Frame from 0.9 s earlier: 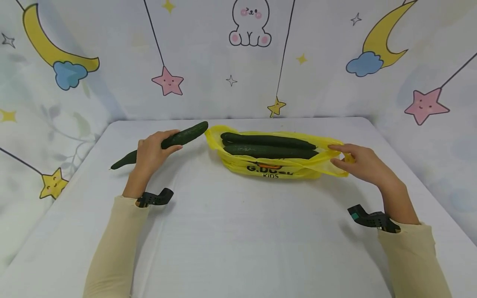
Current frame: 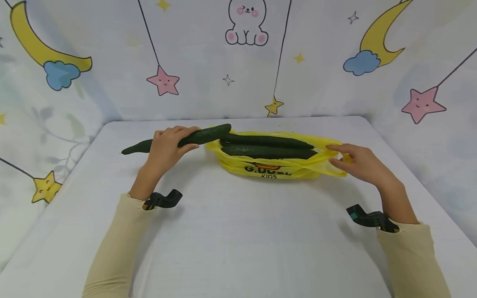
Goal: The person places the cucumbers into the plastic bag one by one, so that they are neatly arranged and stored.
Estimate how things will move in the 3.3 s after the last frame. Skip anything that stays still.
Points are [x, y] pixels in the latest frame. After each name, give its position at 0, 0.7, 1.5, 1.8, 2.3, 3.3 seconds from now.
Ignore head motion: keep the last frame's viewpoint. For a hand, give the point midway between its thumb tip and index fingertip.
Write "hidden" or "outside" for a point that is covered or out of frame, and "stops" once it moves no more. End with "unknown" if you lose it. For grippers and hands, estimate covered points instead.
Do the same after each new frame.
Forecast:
long dark green cucumber: [177, 139] [211, 142] [248, 145] [259, 146] [265, 145] [268, 143]
left hand: [199, 138] [232, 142] [266, 147] [278, 150] [288, 146] [287, 144]

